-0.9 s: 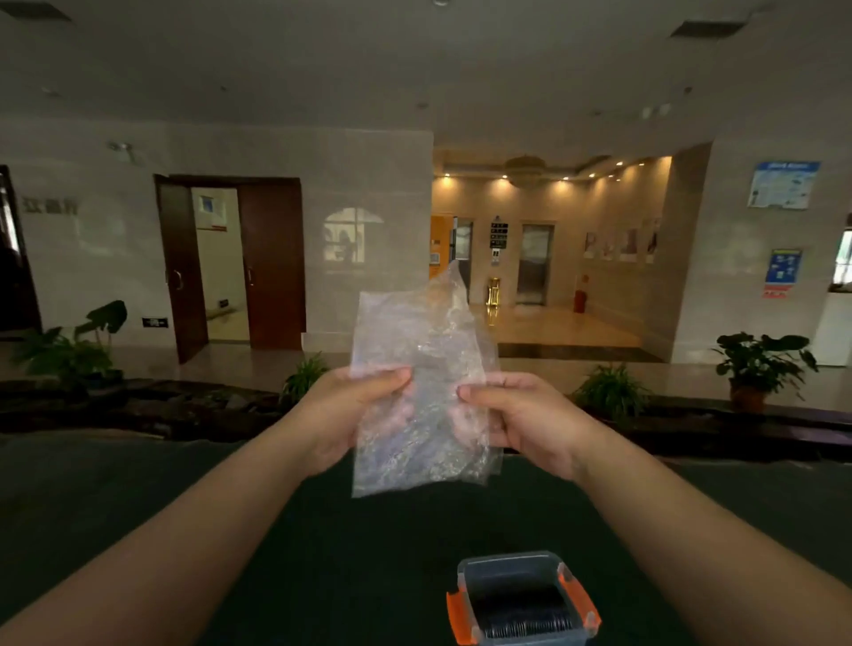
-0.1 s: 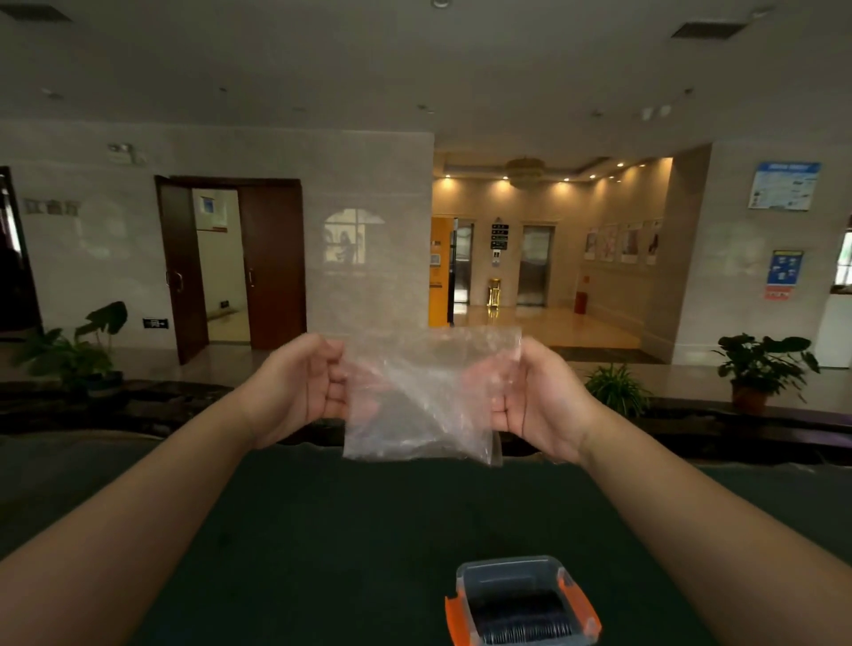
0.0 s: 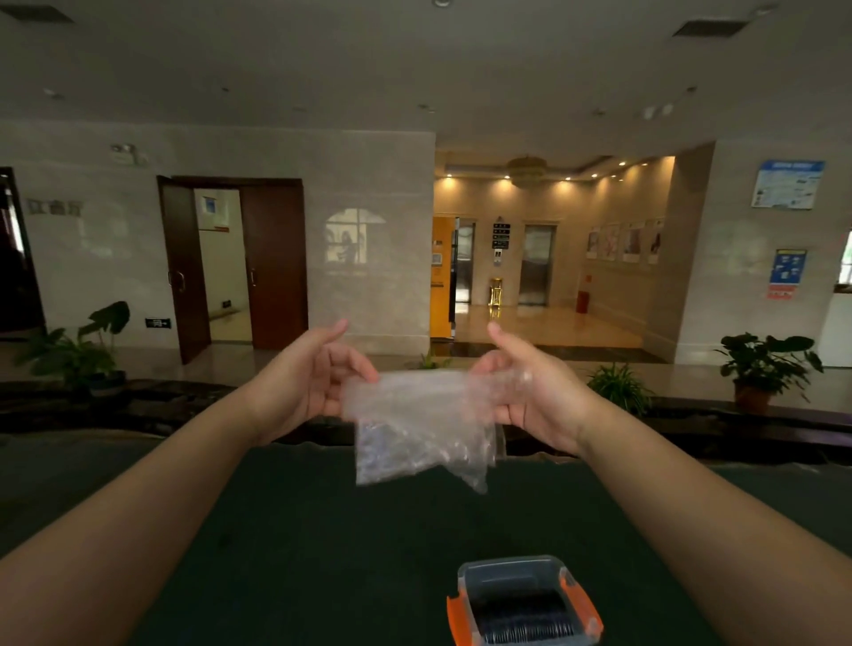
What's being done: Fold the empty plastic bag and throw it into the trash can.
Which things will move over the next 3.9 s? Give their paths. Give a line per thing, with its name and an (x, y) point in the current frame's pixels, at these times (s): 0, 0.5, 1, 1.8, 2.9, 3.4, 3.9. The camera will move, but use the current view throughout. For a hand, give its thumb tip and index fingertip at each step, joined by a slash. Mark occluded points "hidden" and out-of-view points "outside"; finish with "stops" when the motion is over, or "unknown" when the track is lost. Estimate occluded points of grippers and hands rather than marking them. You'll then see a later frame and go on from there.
clear plastic bag: (426, 424) (421, 440) (427, 373) (421, 378) outside outside outside
left hand: (350, 321)/(375, 380) (428, 439)/(432, 419) (430, 363)/(432, 346) (410, 374)/(386, 344) outside outside outside
right hand: (484, 335)/(458, 371) (421, 348)/(427, 320) (448, 358)/(435, 356) (436, 370)/(450, 342) outside outside outside

